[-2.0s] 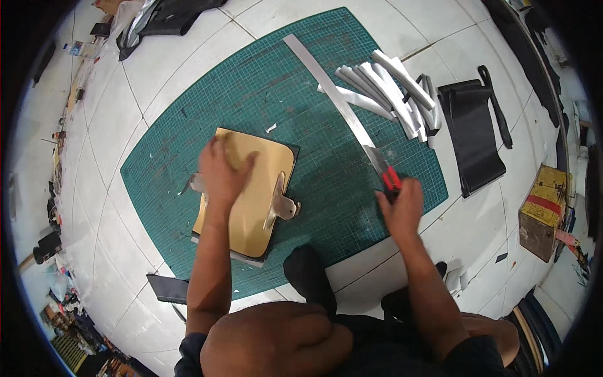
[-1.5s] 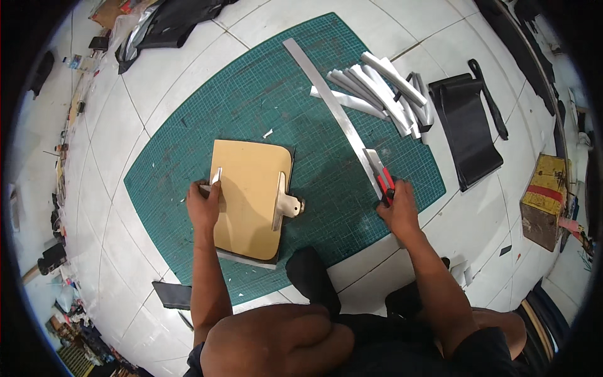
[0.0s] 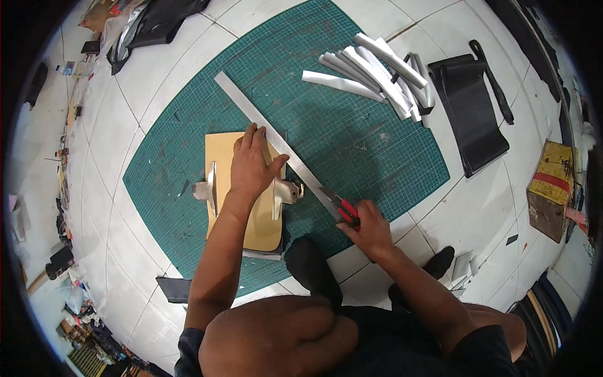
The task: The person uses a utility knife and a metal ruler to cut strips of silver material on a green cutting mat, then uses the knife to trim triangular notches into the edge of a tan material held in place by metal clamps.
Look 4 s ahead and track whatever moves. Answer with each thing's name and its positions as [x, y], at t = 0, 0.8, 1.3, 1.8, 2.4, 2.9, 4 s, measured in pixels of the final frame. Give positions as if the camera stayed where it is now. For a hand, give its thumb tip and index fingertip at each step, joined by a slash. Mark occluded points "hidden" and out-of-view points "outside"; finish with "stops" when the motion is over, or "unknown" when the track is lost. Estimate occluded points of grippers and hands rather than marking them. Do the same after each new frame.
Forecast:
red utility knife: [344, 208] [343, 209] [342, 212] [342, 213] [336, 174] [294, 153] [295, 153]
right hand: [343, 223]/[354, 208] [342, 222]/[354, 214] [343, 224]/[355, 215] [342, 224]/[356, 215] [335, 201]/[343, 189] [305, 170]/[307, 158] [309, 176]/[311, 165]

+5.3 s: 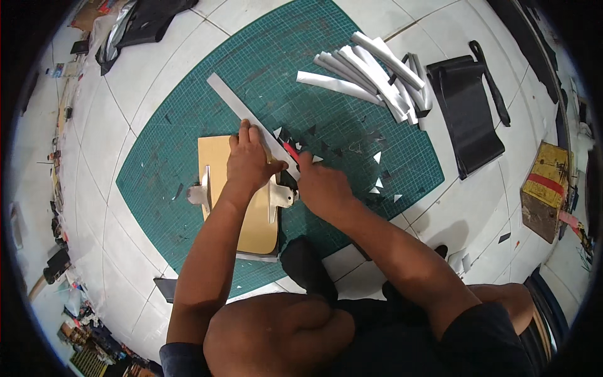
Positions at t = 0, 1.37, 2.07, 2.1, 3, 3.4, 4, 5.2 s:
tan template with stacked sheets: [240, 195] [238, 196] [239, 196] [240, 194] [234, 190] [226, 186] [222, 186] [220, 186]
long metal ruler: [291, 167] [292, 170] [295, 171] [297, 171] [321, 146] [289, 178] [289, 178] [285, 174]
red utility knife: [293, 154] [299, 159] [313, 150] [313, 151] [357, 177] [320, 206] [317, 206] [285, 160]
metal bulldog clamp: [281, 196] [281, 196] [281, 196] [281, 196] [269, 199] [258, 206] stops
metal bulldog clamp: [199, 194] [199, 194] [199, 194] [199, 194] [194, 180] [185, 172] stops
left hand: [281, 165]/[253, 125] [279, 164]/[251, 125] [279, 163]/[252, 125] [280, 163]/[253, 125] [193, 176]/[186, 169] [233, 163]/[219, 141] [268, 161]/[246, 131] [270, 163]/[249, 132]
right hand: [305, 177]/[308, 164] [314, 183]/[315, 171] [316, 187]/[325, 170] [313, 186]/[324, 169] [348, 190]/[360, 179] [316, 220]/[326, 203] [319, 219]/[328, 205] [295, 181]/[299, 168]

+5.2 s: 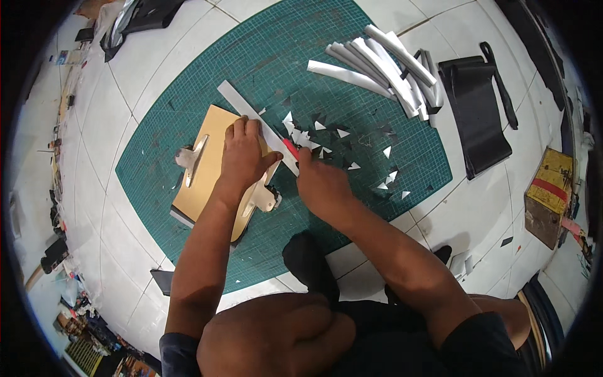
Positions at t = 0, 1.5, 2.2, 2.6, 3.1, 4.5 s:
tan template with stacked sheets: [224, 175] [224, 176] [223, 177] [224, 176] [224, 177] [226, 194]
long metal ruler: [292, 165] [295, 168] [295, 170] [296, 171] [294, 170] [334, 147]
red utility knife: [293, 151] [300, 156] [301, 161] [303, 168] [292, 155] [349, 181]
metal bulldog clamp: [188, 158] [188, 158] [188, 158] [188, 158] [188, 158] [190, 194]
left hand: [277, 153]/[257, 121] [276, 154]/[256, 121] [275, 154]/[254, 120] [276, 153]/[255, 120] [276, 154]/[255, 121] [190, 187]/[183, 184]
right hand: [303, 173]/[307, 160] [313, 177]/[315, 166] [313, 179]/[315, 171] [316, 181]/[317, 172] [305, 170]/[307, 162] [355, 204]/[362, 184]

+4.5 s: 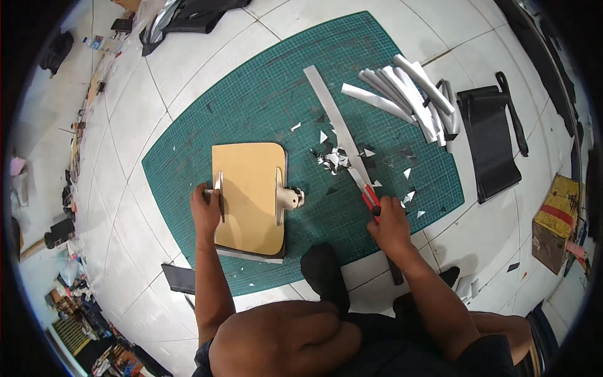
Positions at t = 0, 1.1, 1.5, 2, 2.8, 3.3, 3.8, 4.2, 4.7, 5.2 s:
tan template with stacked sheets: [250, 200] [262, 202] [254, 199] [249, 156] [243, 188] [264, 201] [263, 201] [264, 200] stops
long metal ruler: [358, 165] [362, 169] [363, 170] [385, 164] [366, 167] [365, 167] [370, 166] [368, 159] stops
red utility knife: [369, 198] [384, 188] [384, 187] [414, 186] [401, 193] [390, 183] [391, 182] [336, 164] [292, 152] [285, 154]
metal bulldog clamp: [288, 198] [300, 190] [293, 193] [240, 198] [280, 188] [295, 178] stops
metal bulldog clamp: [216, 194] [227, 206] [218, 196] [251, 122] [208, 179] [226, 212] [219, 212] stops
left hand: [215, 188]/[208, 184] [225, 200]/[211, 196] [219, 193]/[214, 184] [245, 118]/[257, 108] [210, 179]/[204, 170] [229, 207]/[218, 203] [266, 165]/[257, 143] [271, 149]/[261, 138] [272, 147]/[258, 141] [273, 144]/[259, 142]
right hand: [373, 220]/[381, 202] [380, 205]/[389, 190] [380, 204]/[388, 190] [395, 197]/[403, 188] [383, 203]/[391, 197] [377, 193]/[387, 186] [383, 194]/[393, 189] [338, 182]/[350, 173] [308, 171]/[310, 156] [301, 174]/[304, 160]

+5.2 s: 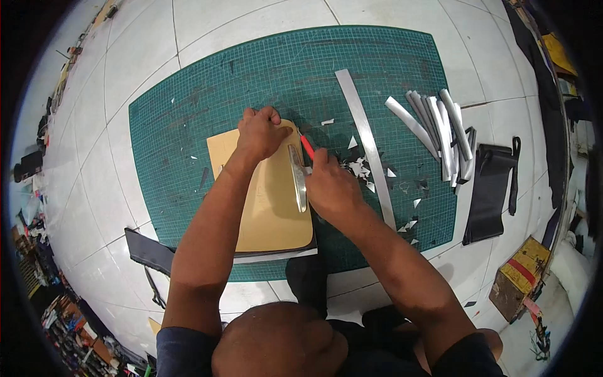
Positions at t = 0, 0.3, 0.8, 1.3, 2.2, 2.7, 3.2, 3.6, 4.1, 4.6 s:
long metal ruler: [377, 170] [377, 170] [377, 170] [377, 170] [377, 170] [377, 170] [377, 170] [372, 184] [318, 183] [312, 185]
red utility knife: [309, 149] [309, 147] [321, 160] [338, 146] [408, 204] stops
metal bulldog clamp: [302, 179] [302, 179] [302, 179] [302, 179] [308, 178] [306, 185] [311, 213] stops
left hand: [289, 129]/[274, 122] [290, 130]/[274, 124] [290, 130]/[275, 125] [289, 129]/[275, 123] [273, 188]/[281, 131] [273, 188]/[280, 131] [274, 186]/[280, 130] [276, 184]/[279, 130] [288, 158]/[273, 124] [291, 159]/[277, 120]
right hand: [315, 173]/[322, 159] [317, 168]/[323, 157] [332, 183]/[335, 172] [337, 171]/[349, 163] [311, 175]/[322, 167] [313, 181]/[323, 178] [356, 219]/[371, 207] [386, 234]/[397, 232] [345, 227]/[350, 215] [339, 238]/[345, 221]

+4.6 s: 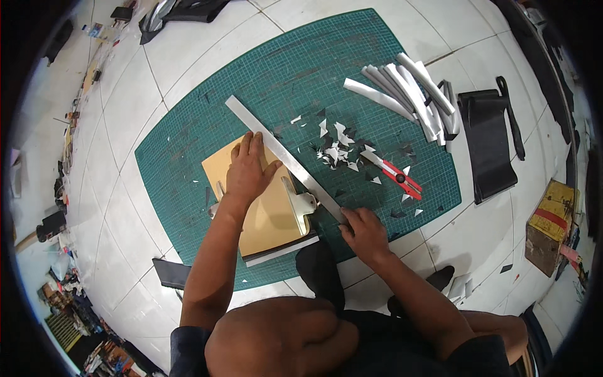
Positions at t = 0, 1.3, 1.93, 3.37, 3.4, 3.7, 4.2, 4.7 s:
red utility knife: [396, 175] [396, 175] [340, 159] [284, 147] [283, 146] [298, 159] [283, 146] [293, 147]
right hand: [343, 226]/[344, 208] [353, 220]/[354, 207] [348, 181]/[351, 165] [298, 165]/[299, 155] [297, 165]/[298, 156] [313, 176]/[314, 168] [296, 166]/[298, 157] [307, 169]/[310, 160]

